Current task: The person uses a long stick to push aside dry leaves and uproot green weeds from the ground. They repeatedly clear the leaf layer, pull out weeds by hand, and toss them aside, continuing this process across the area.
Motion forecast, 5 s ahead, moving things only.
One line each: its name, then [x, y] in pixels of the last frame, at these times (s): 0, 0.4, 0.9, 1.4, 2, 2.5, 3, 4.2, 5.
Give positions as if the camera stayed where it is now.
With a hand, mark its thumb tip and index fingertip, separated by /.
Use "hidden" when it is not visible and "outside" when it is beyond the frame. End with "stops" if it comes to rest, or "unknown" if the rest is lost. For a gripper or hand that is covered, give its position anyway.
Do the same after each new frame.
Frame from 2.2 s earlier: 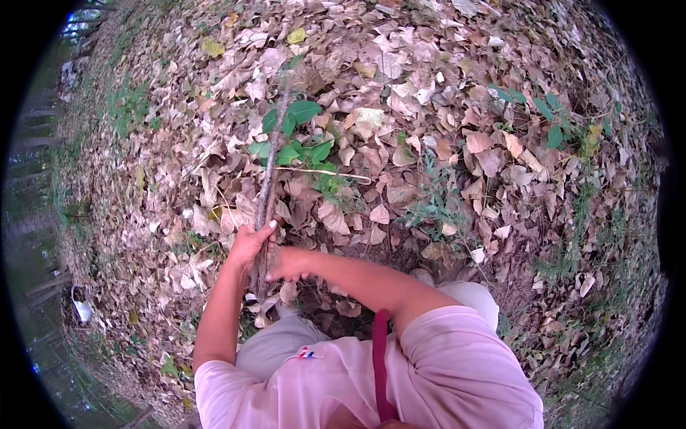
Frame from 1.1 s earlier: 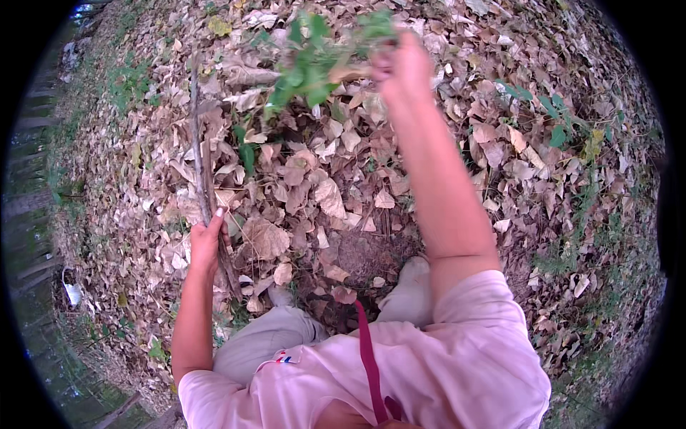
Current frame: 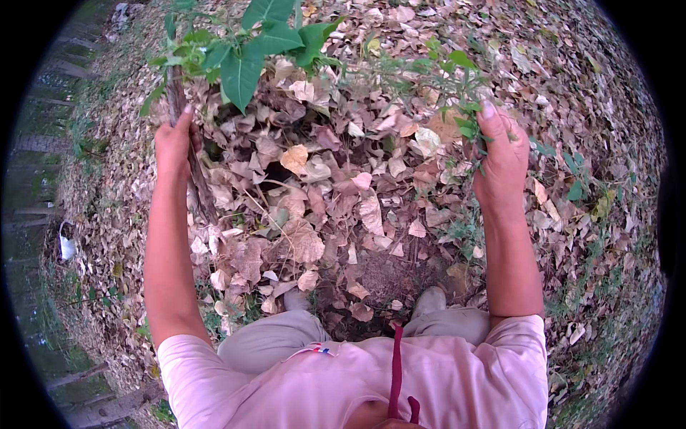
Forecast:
long and short wooden sticks: [177, 102] [346, 205] [312, 249] [316, 268] [330, 218] [336, 232] [331, 228] [272, 205] [239, 201]
bunch of leafy green weeds: [289, 54] [435, 110] [402, 144] [384, 152] [469, 156] [516, 266] [503, 215] [432, 152] [351, 184]
left hand: [192, 108]/[193, 126] [299, 225]/[286, 224] [294, 263]/[287, 257] [295, 285]/[286, 282] [308, 248]/[298, 253] [311, 248]/[307, 241] [301, 246]/[297, 238] [265, 221]/[257, 217] [220, 220]/[219, 215]
right hand: [488, 106]/[472, 112] [617, 143]/[605, 148] [449, 141]/[462, 117] [362, 180]/[370, 165] [543, 170]/[537, 179] [569, 294]/[564, 295] [499, 169]/[516, 165] [381, 136]/[399, 113] [379, 164]/[375, 180]

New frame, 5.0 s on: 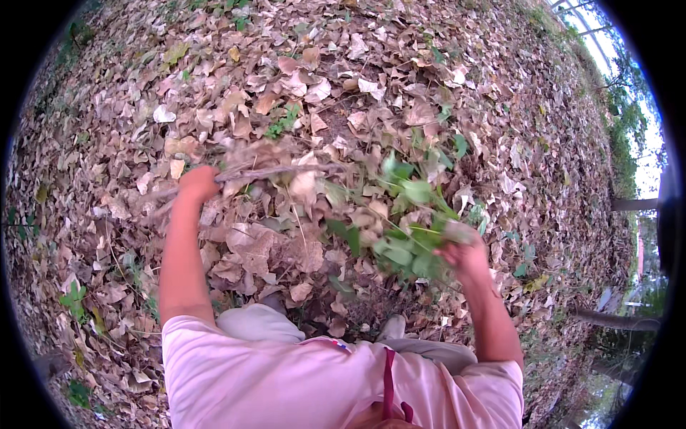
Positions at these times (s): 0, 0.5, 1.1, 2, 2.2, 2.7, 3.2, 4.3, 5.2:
long and short wooden sticks: [249, 175] [317, 170] [285, 175] [358, 151] [405, 114] [341, 106] [298, 125] [349, 148] [251, 121]
bunch of leafy green weeds: [409, 220] [555, 269] [381, 242] [484, 200] [445, 187] [407, 214] [490, 261] [391, 220] [300, 236]
left hand: [217, 187]/[215, 180] [298, 180]/[295, 174] [271, 186]/[269, 179] [340, 176]/[333, 172] [396, 168]/[387, 168] [364, 116]/[370, 125] [319, 144]/[318, 151] [330, 221]/[326, 210] [281, 145]/[279, 151]
right hand: [454, 221]/[443, 230] [594, 300]/[591, 297] [326, 278]/[340, 263] [525, 218]/[519, 215] [422, 194]/[420, 182] [439, 186]/[432, 186] [537, 282]/[537, 285] [459, 125]/[468, 107] [294, 293]/[289, 279]

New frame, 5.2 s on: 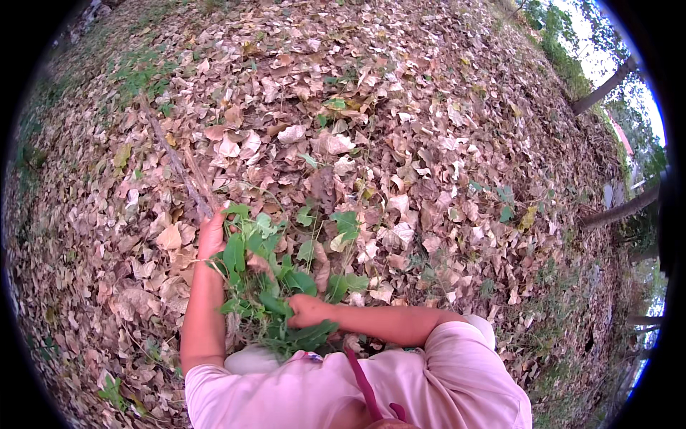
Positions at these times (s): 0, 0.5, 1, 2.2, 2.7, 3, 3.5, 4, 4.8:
long and short wooden sticks: [195, 195] [225, 234] hidden hidden hidden hidden hidden hidden hidden
bunch of leafy green weeds: [273, 273] [423, 164] [382, 168] [230, 223] [211, 209] [233, 210] [309, 213] [276, 184] [333, 138]
left hand: [225, 205]/[227, 210] [238, 242]/[238, 246] [314, 232]/[293, 177] [171, 184]/[179, 170] [142, 196]/[151, 188] [190, 209]/[197, 207] [269, 237]/[265, 238] [266, 180]/[277, 180] [342, 203]/[324, 176]
right hand: [288, 323]/[280, 313] [454, 149]/[449, 144] [404, 148]/[396, 143] [322, 243]/[315, 225] [339, 174]/[330, 194] [270, 374]/[285, 362] [347, 174]/[339, 174] [312, 210]/[304, 193] [356, 160]/[332, 150]

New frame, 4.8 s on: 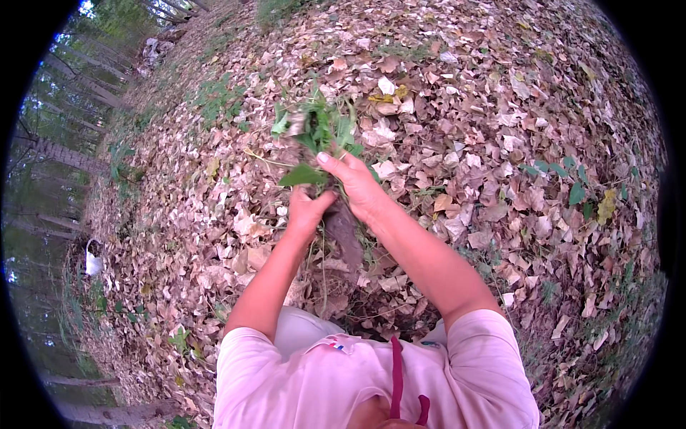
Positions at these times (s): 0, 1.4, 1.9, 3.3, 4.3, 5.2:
bunch of leafy green weeds: [316, 139] [265, 173] [335, 204] [251, 143] [263, 145] [328, 153]
trailing blue-green vine: [566, 173] [566, 173] [566, 173] [509, 216] [496, 186] [551, 187]
left hand: [338, 192]/[327, 170] [246, 178]/[266, 174] [317, 219]/[317, 205] [247, 180]/[263, 168] [252, 180]/[268, 172] [305, 193]/[297, 177]
right hand: [323, 156]/[319, 149] [344, 264]/[343, 255] [371, 182]/[375, 177] [340, 237]/[344, 238] [347, 190]/[351, 175] [347, 181]/[348, 170]

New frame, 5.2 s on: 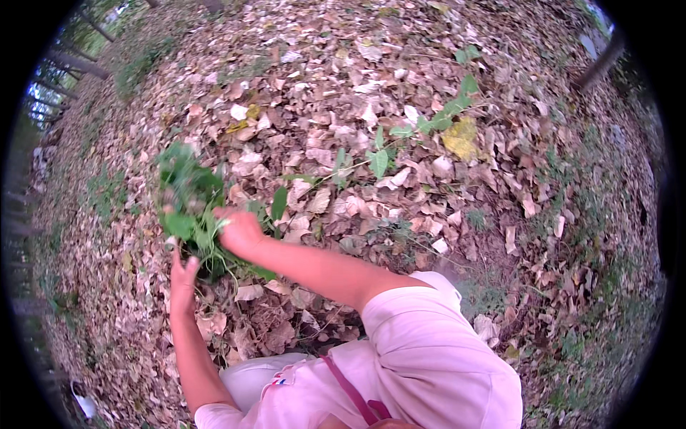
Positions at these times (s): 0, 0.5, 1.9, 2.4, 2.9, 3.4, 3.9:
bunch of leafy green weeds: [195, 209] [185, 232] [131, 263] [241, 254] [157, 235] [164, 224] [177, 218]
trailing blue-green vine: [402, 134] [398, 158] [228, 234] hidden hidden hidden hidden
left hand: [191, 257]/[182, 243] [166, 256]/[178, 249] [133, 281]/[142, 267] [203, 278]/[203, 266] [162, 265]/[166, 265] [179, 251]/[180, 243] [160, 256]/[175, 243]
right hand: [223, 226]/[220, 215] [203, 264]/[188, 243] [246, 212]/[244, 205] [243, 203]/[242, 202] [209, 236]/[205, 228] [202, 229]/[200, 227] [205, 222]/[204, 212]

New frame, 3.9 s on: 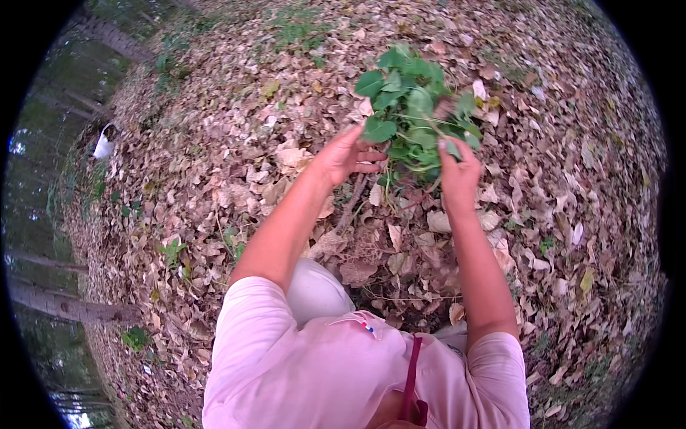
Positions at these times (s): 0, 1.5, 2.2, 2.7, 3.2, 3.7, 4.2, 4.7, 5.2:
long and short wooden sticks: [355, 198] [355, 198] [378, 187] [380, 158] [420, 178] [382, 164] [405, 168] [399, 179] [405, 172]
left hand: [370, 123]/[377, 126] [335, 245]/[329, 236] [348, 242]/[352, 238] [356, 224]/[361, 216] [392, 205]/[391, 198] [371, 196]/[367, 199] [392, 199]/[391, 199] stops
right hand: [437, 147]/[441, 139] [365, 251]/[361, 256] [366, 241]/[368, 239] [383, 219]/[388, 217] [425, 185]/[421, 183] [405, 217]/[403, 217] [404, 211]/[400, 210] [398, 217]/[396, 216] [392, 225]/[391, 223]

